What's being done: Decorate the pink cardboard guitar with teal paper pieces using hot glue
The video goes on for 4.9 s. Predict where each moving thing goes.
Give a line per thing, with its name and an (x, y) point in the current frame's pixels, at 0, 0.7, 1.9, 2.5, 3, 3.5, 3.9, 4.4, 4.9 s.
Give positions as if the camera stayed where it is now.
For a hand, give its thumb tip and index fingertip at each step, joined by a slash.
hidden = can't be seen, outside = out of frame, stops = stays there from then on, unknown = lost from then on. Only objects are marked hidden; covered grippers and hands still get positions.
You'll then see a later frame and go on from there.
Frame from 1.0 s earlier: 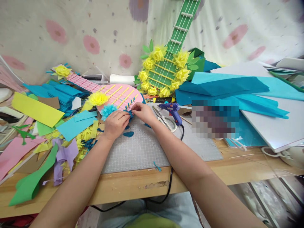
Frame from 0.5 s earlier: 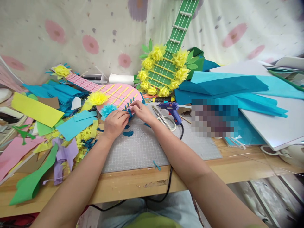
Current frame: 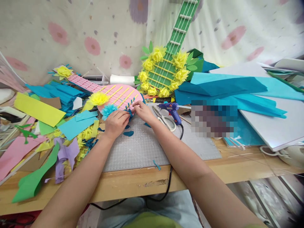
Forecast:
purple hot glue gun: (172, 110) (172, 110) (169, 109) (173, 107) (173, 104) (165, 109) (149, 122) stops
left hand: (128, 117)/(131, 116) (121, 115)/(124, 110) (126, 127)/(124, 125) (124, 126)/(124, 125) (124, 128)/(125, 124) (125, 125)/(123, 125) (128, 126)/(125, 125) stops
right hand: (134, 107)/(132, 107) (148, 113)/(146, 112) (165, 114)/(170, 109) (168, 110)/(171, 110) (167, 109)/(169, 109) (159, 114)/(160, 113) (146, 128)/(147, 123) stops

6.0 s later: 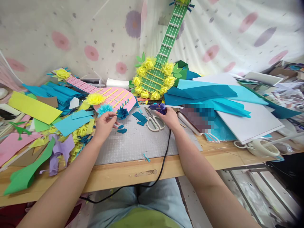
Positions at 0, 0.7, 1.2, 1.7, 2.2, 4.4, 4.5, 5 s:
small teal paper leaf: (117, 116) (129, 122) (130, 120) (132, 119) (137, 114) (127, 112) stops
left hand: (117, 116)/(116, 116) (126, 123)/(129, 106) (128, 122)/(125, 106) (127, 119)/(128, 106) (128, 112)/(130, 111) (123, 110)/(126, 111) stops
right hand: (156, 112)/(161, 110) (134, 121)/(134, 118) (132, 120)/(133, 117) (135, 119)/(133, 119) (139, 114)/(139, 113) (128, 111)/(128, 109) (128, 112)/(129, 109) (127, 115)/(130, 110)

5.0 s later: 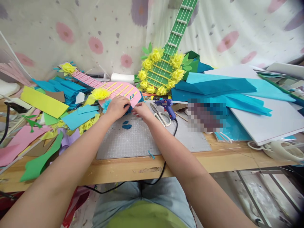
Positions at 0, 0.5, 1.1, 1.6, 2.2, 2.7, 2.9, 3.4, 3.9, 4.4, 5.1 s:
purple hot glue gun: (167, 105) (167, 105) (167, 105) (166, 105) (169, 102) (166, 102) (165, 103) (164, 103) (163, 102) (148, 114) (145, 115)
left hand: (128, 106)/(130, 107) (121, 104)/(122, 104) (108, 110)/(108, 112) (125, 122)/(123, 123) (125, 121)/(121, 119) (127, 122)/(121, 119) (126, 121)/(122, 118) (125, 120)/(124, 120) (124, 118)/(125, 116) (129, 119)/(127, 121) (129, 120)/(127, 122)
right hand: (131, 110)/(134, 106) (139, 114)/(141, 111) (165, 112)/(173, 117) (162, 109)/(166, 109) (166, 106)/(168, 105) unknown

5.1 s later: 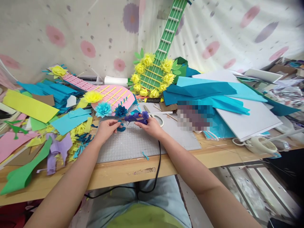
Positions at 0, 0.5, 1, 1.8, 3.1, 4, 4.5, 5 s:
purple hot glue gun: (139, 117) (138, 118) (138, 118) (162, 104) (160, 108) stops
small teal paper leaf: (121, 122) (121, 123) (121, 123) (120, 122) (120, 118) (130, 115) (127, 115) (126, 114)
left hand: (123, 123)/(121, 124) (123, 123)/(121, 124) (124, 123)/(122, 125) (122, 121)/(121, 123) (122, 115)/(119, 121) (122, 118)/(119, 109) (121, 114)/(120, 107) (120, 113)/(118, 108)
right hand: (134, 123)/(137, 121) (133, 123)/(138, 122) (133, 123)/(137, 121) (158, 106)/(159, 108) (121, 118)/(125, 115) (131, 119)/(132, 114) (128, 119)/(131, 112) (126, 118)/(129, 110)

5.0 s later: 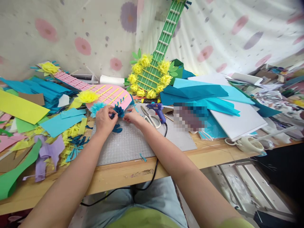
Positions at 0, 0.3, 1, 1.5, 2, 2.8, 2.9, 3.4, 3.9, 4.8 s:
left hand: (116, 114)/(114, 108) (116, 114)/(114, 109) (116, 114)/(114, 109) (119, 119)/(117, 109) (119, 116)/(117, 107) (116, 115)/(114, 107) (112, 114)/(109, 106) (113, 122)/(111, 125) (115, 126)/(112, 125) (115, 125)/(114, 122)
right hand: (123, 119)/(126, 110) (122, 118)/(125, 110) (121, 118)/(122, 112) (125, 114)/(126, 111) (127, 114)/(129, 108) (128, 112)/(129, 109) (130, 111)/(130, 109) (135, 116)/(132, 115) (151, 119)/(156, 123) (156, 109)/(158, 109)

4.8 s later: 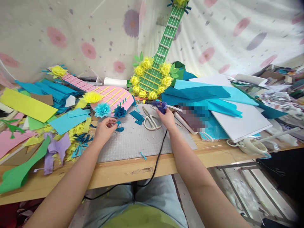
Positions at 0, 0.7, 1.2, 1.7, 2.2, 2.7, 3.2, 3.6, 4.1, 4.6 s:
purple hot glue gun: (160, 106) (137, 119) (136, 119) (136, 119) (137, 119) (152, 108) (155, 108) stops
small teal paper leaf: (118, 123) (118, 123) (118, 123) (118, 123) (119, 123) (116, 121) (104, 117) (107, 115) (117, 112) (124, 114)
left hand: (118, 124)/(116, 122) (118, 124)/(116, 123) (118, 123)/(117, 123) (119, 124)/(117, 123) (119, 124)/(117, 124) (116, 120)/(114, 120) (104, 114)/(100, 114) (108, 115)/(104, 113) (118, 111)/(115, 110) (124, 109)/(122, 111)
right hand: (157, 110)/(159, 110) (134, 125)/(134, 122) (133, 125)/(133, 122) (133, 125)/(134, 122) (133, 125)/(134, 122) (146, 112)/(147, 111) (151, 111)/(156, 110) (155, 115)/(161, 110) (137, 117)/(140, 119) (123, 111)/(126, 112)

